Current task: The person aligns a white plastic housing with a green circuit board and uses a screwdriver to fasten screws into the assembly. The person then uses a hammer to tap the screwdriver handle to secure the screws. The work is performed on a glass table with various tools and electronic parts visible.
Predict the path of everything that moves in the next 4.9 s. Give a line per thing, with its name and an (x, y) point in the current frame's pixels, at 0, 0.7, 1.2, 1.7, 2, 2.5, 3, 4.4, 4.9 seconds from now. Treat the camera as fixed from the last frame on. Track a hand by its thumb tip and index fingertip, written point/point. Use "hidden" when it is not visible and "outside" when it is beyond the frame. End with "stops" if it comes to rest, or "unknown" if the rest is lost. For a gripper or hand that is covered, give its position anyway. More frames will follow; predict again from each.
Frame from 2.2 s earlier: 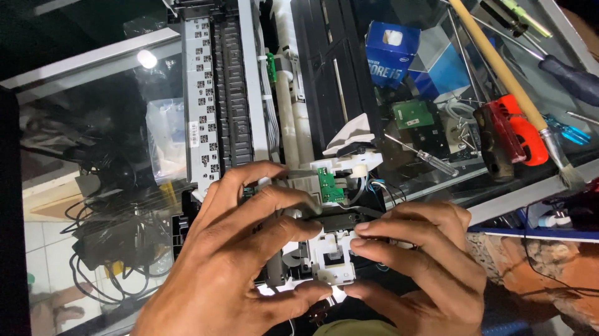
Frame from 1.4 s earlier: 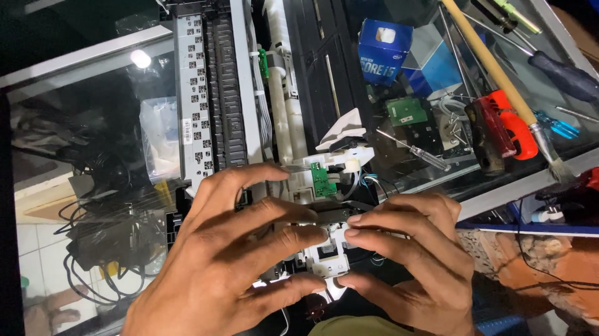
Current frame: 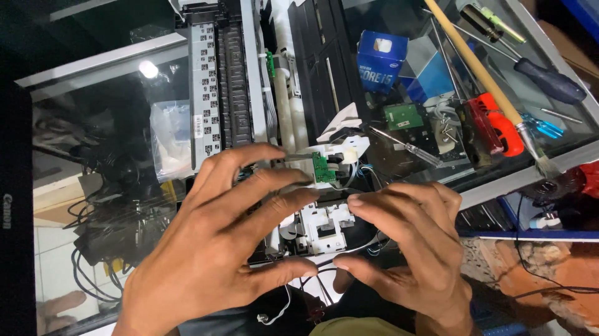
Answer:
left hand: (320, 271)/(318, 196) (310, 236)/(304, 207) (308, 240)/(302, 207) (312, 254)/(294, 212) (311, 255)/(293, 207) (310, 254)/(296, 211) (307, 258)/(302, 202) (414, 131)/(440, 139) (420, 137)/(437, 136)
right hand: (336, 260)/(354, 205) (314, 254)/(331, 204) (318, 256)/(334, 204) (318, 253)/(339, 199) (320, 258)/(354, 210) (319, 259)/(342, 218) (364, 284)/(399, 211) (497, 132)/(497, 121) (500, 134)/(487, 118)

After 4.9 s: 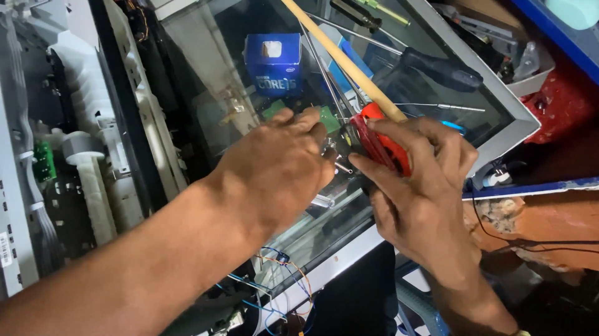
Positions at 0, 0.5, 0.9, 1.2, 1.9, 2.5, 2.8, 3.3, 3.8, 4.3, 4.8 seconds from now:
long screwdriver with black and yellow handle: (345, 129) (345, 129) (345, 129) (345, 129) (345, 129) (345, 129) (345, 129) (345, 129) (345, 129) (349, 122) (328, 114)
screwdriver with translucent red handle: (368, 140) (368, 140) (368, 140) (368, 140) (368, 140) (368, 140) (368, 140) (368, 140) (368, 140) (368, 140) (385, 135)
left hand: (299, 176)/(326, 165) (274, 221)/(308, 156) (251, 207)/(286, 154) (247, 202)/(318, 180) (312, 195)/(326, 198) (278, 168)/(294, 153) (281, 173)/(301, 156) (321, 189)/(362, 160) (335, 126)/(359, 124) (279, 137)/(316, 126) (274, 173)/(311, 143)
right hand: (364, 177)/(352, 154) (334, 184)/(337, 174) (327, 167)/(333, 167) (355, 200)/(351, 191) (403, 196)/(394, 180) (406, 195)/(414, 183) (411, 198)/(419, 187) (380, 199)/(393, 183) (385, 175)/(395, 174) (384, 184)/(391, 163) (375, 186)/(385, 162)

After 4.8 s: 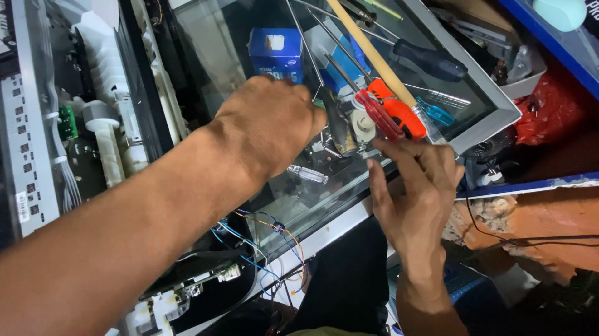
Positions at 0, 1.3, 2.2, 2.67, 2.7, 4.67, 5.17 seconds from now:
left hand: (276, 150)/(311, 124) (304, 135)/(338, 112) (301, 134)/(330, 124) (304, 135)/(318, 135) (305, 134)/(316, 134) unknown
right hand: (368, 160)/(378, 139) (360, 180)/(379, 147) (377, 163)/(387, 129) (357, 200)/(363, 160) (356, 203)/(360, 161) (348, 168)/(347, 149) (357, 159)/(352, 146)

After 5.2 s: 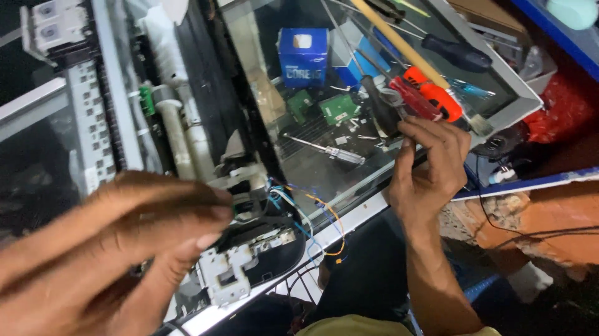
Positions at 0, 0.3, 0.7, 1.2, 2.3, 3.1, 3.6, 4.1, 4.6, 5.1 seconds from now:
long screwdriver with black and yellow handle: (370, 88) (370, 88) (370, 88) (370, 88) (410, 73) hidden hidden hidden (277, 9) (118, 81)
screwdriver with translucent red handle: (414, 98) (417, 100) (426, 96) (432, 92) hidden (317, 216) stops
small silver screw: hidden hidden hidden hidden hidden (133, 191) (171, 218) (172, 207) (176, 214) (188, 251)
right hand: (407, 135)/(402, 125) (440, 138)/(442, 126) (463, 107)/(465, 99) (451, 118)/(458, 109) (427, 102)/(449, 79) unknown

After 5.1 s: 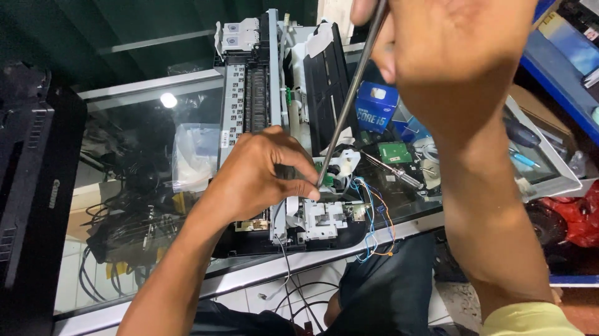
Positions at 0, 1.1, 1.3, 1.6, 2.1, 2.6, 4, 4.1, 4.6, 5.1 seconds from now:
long screwdriver with black and yellow handle: (360, 70) (325, 87) (325, 88) (336, 86) (319, 74) (308, 81) (316, 68) (318, 68) (343, 74) (332, 69)
small silver screw: (316, 190) (314, 200) (314, 200) (315, 200) (310, 207) (312, 211) (304, 176) (304, 175) (300, 172) (303, 177)
left hand: (324, 199)/(320, 185) (316, 204)/(312, 201) (316, 205)/(313, 200) (316, 205)/(320, 181) (328, 190)/(327, 184) (319, 235)/(314, 185) (320, 252)/(299, 208) stops
right hand: (456, 6)/(398, 13) (296, 16)/(324, 32) (292, 20)/(321, 29) (294, 31)/(324, 19) (320, 32)/outside (323, 66)/(286, 11) (321, 81)/(290, 32) (324, 81)/(295, 34) (318, 130)/(348, 71) (316, 90)/(294, 66)

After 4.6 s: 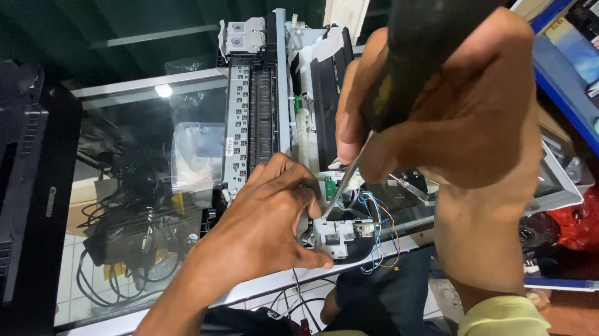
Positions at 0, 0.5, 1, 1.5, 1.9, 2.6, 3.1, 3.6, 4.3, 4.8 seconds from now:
long screwdriver with black and yellow handle: (376, 123) (365, 119) (365, 145) (358, 131) (372, 113) (365, 107) (341, 127) (363, 119) (362, 116) (369, 92)
small silver screw: (324, 220) (329, 230) (335, 239) (330, 238) (325, 233) (326, 236) (319, 230) (318, 235) (316, 242) (320, 225)
right hand: (342, 173)/(380, 118) (348, 142)/(321, 109) (346, 186)/(325, 115) (388, 119)/(339, 51) (363, 109)/(345, 61) (509, 68)/(376, 94) (411, 76)/(354, 84) (425, 95)/(367, 82) (315, 125)/(349, 87) (459, 27)/(441, 23)

